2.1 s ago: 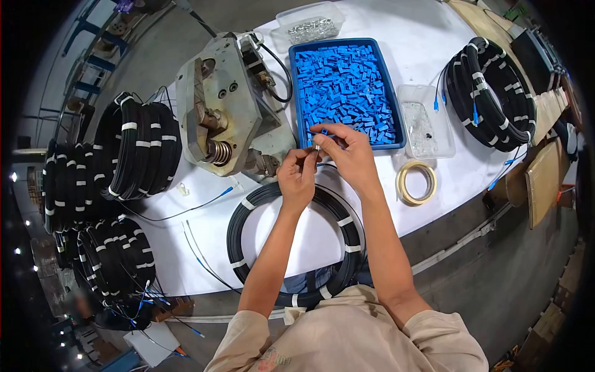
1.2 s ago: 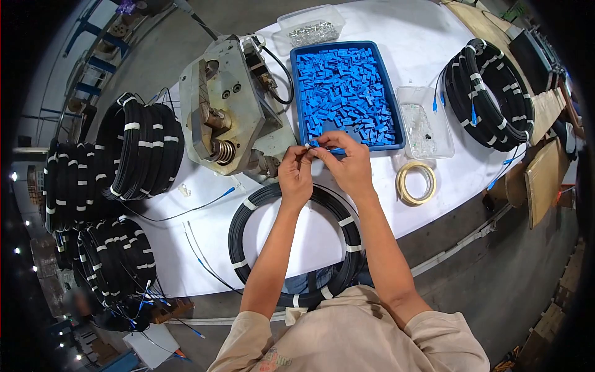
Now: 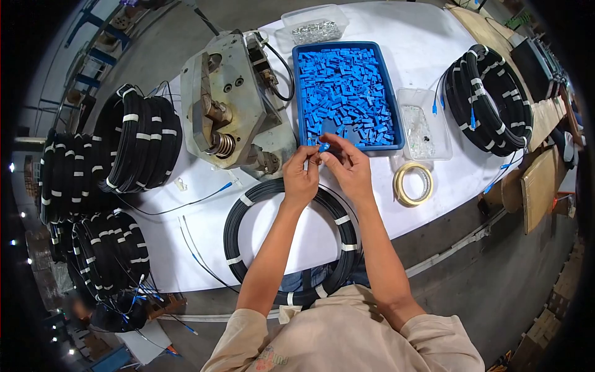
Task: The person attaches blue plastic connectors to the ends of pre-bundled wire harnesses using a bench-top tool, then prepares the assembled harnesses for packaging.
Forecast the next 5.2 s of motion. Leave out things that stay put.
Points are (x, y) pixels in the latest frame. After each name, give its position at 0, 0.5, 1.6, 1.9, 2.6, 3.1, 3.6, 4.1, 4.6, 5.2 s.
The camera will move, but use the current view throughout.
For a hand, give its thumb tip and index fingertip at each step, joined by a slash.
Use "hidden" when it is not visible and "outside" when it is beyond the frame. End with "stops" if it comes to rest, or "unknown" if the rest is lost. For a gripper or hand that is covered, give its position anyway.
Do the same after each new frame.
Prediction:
small blue plastic connector: (324, 147) (323, 145) (334, 139) (330, 142) (326, 144) (328, 143) (345, 134) (357, 128) (265, 158) (270, 142)
left hand: (314, 153)/(317, 152) (314, 154)/(317, 155) (325, 151)/(326, 150) (321, 153)/(324, 153) (318, 151)/(322, 151) (321, 152)/(323, 151) (328, 157)/(323, 139) (333, 160)/(335, 151) (331, 154)/(332, 155) (335, 153)/(335, 155)
right hand: (324, 153)/(322, 142) (322, 149)/(324, 142) (333, 141)/(330, 138) (328, 145)/(326, 140) (322, 145)/(321, 142) (325, 147)/(323, 144) (345, 135)/(339, 132) (365, 127)/(354, 126) (347, 136)/(341, 128) (339, 161)/(337, 161)

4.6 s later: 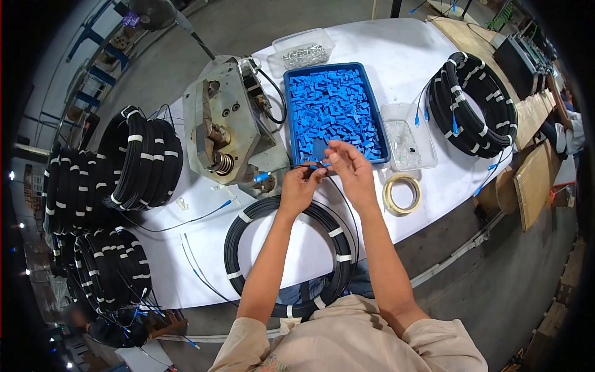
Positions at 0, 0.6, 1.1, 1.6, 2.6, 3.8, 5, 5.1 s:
black cable coil with white tape bands: (288, 256) (287, 256) (288, 256) (287, 257) (287, 257) (287, 257) (301, 252) (303, 252)
small blue plastic connector: (261, 177) (265, 162) (274, 150) (285, 150) (290, 152) (288, 160) (353, 157) (359, 159)
left hand: (322, 171)/(323, 171) (325, 170)/(325, 171) (322, 169)/(322, 171) (312, 164)/(313, 168) (306, 163)/(310, 170) (300, 164)/(306, 169) (352, 164)/(353, 155) (357, 163)/(357, 156)
right hand: (334, 152)/(329, 145) (329, 176)/(328, 177) (330, 181)/(327, 182) (337, 191)/(337, 193) (311, 177)/(313, 169) (316, 179)/(318, 181) (337, 175)/(333, 169) (341, 173)/(336, 168)

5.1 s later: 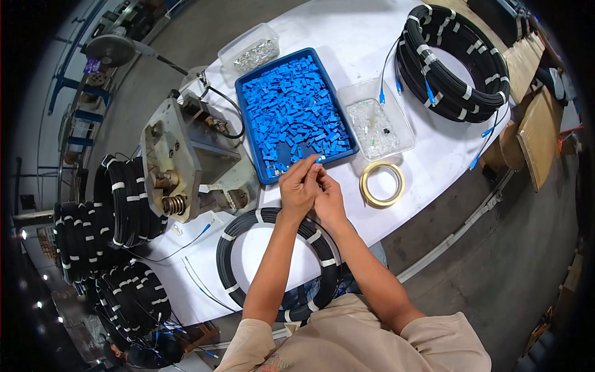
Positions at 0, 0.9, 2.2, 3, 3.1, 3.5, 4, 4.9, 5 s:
black cable coil with white tape bands: (278, 265) (292, 248) (287, 251) (288, 250) (287, 250) (285, 252) stops
small blue plastic connector: (319, 159) (359, 152) (353, 148) (355, 148) (354, 148) (352, 150) (347, 149) (343, 145) (342, 146)
tiny clear dust cap: hidden (384, 133) (364, 142) (365, 142) (364, 141) (361, 143) (356, 142) hidden hidden
left hand: (317, 165)/(317, 156) (357, 154)/(358, 149) (351, 152)/(351, 145) (352, 153)/(352, 147) (350, 153)/(350, 148) (349, 155)/(349, 150) (344, 154)/(345, 148) stops
right hand: (307, 176)/(302, 171) (392, 132)/(388, 127) (372, 139)/(370, 139) (370, 141)/(365, 122) (369, 139)/(364, 124) (367, 142)/(363, 132) (362, 142)/(360, 132) (350, 141)/(352, 132) (349, 141)/(353, 133)

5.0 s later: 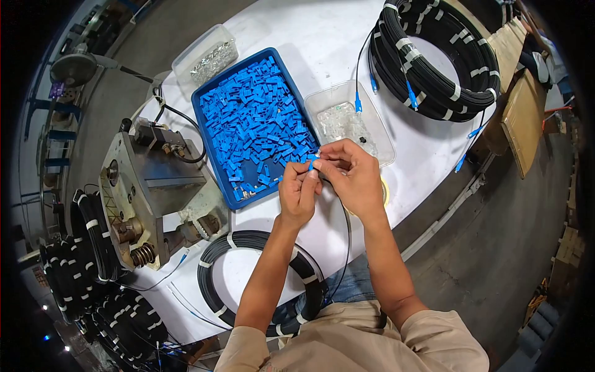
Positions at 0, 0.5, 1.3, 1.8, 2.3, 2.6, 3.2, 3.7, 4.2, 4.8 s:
black cable coil with white tape bands: (259, 284) (259, 284) (256, 291) (241, 302) (249, 295) (253, 291) (253, 297) (256, 297) (252, 298) (255, 293)
small blue plastic connector: (311, 166) (313, 165) (301, 171) (216, 270) (191, 270) (196, 266) (204, 259) (211, 253) (210, 249) (210, 244)
left hand: (312, 173)/(311, 170) (311, 173)/(310, 170) (299, 179)/(298, 172) (217, 257)/(222, 251) (191, 262)/(189, 256) (199, 262)/(197, 255) (214, 269)/(201, 259) (223, 265)/(208, 254) (222, 260)/(207, 250) (218, 268)/(202, 260)
right hand: (319, 161)/(323, 151) (317, 163)/(321, 158) (309, 175)/(310, 166) (268, 265)/(267, 225) (260, 251)/(248, 227) (262, 248)/(247, 228) (249, 254)/(236, 237) (246, 256)/(239, 240) (247, 254)/(246, 238) (250, 251)/(245, 238)

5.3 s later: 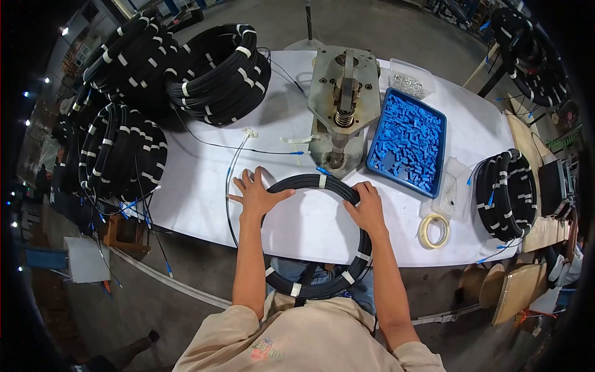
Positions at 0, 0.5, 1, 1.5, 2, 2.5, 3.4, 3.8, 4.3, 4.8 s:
black cable coil with white tape bands: (314, 236) (311, 236) (304, 205) (330, 192) (331, 185) (336, 185) (334, 187) (337, 187) (336, 204) (324, 226)
small blue plastic connector: (322, 170) (321, 169) (309, 137) (377, 151) (381, 139) (374, 133) (369, 134) (381, 134) (388, 154) (368, 178)
left hand: (293, 196)/(258, 171) (282, 205)/(275, 181) (253, 191)/(244, 161) (274, 183)/(254, 143) (276, 176)/(239, 141) (287, 162)/(265, 135) (297, 166)/(302, 128) (299, 163)/(314, 125) (313, 168)/(335, 133) (314, 184)/(323, 160)
right hand: (346, 204)/(353, 192) (343, 201)/(352, 190) (351, 188)/(364, 165) (391, 192)/(414, 178) (393, 185)/(413, 170) (392, 183)/(412, 167) (392, 183)/(411, 166) (397, 179)/(412, 153) (391, 201)/(406, 183) (367, 218)/(380, 205)

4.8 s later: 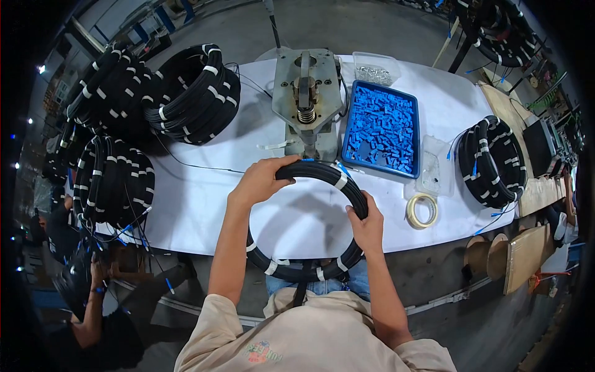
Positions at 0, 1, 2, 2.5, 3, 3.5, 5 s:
black cable coil with white tape bands: (307, 221) (302, 228) (305, 236) (303, 237) (303, 237) (303, 232) (297, 232)
small blue plastic connector: (342, 168) (318, 170) (307, 175) (306, 175) hidden hidden hidden
left hand: (291, 183)/(296, 159) (277, 190)/(274, 172) (268, 202)/(262, 185) (278, 194)/(278, 175) (276, 196)/(276, 180) (282, 187)/(278, 173) (295, 159)/(293, 158)
right hand: (348, 208)/(360, 193) (331, 195)/(337, 179) (325, 200)/(320, 182) (320, 197)/(316, 180) (317, 197)/(312, 181) (323, 180)/(329, 174) (316, 156)/(317, 169)

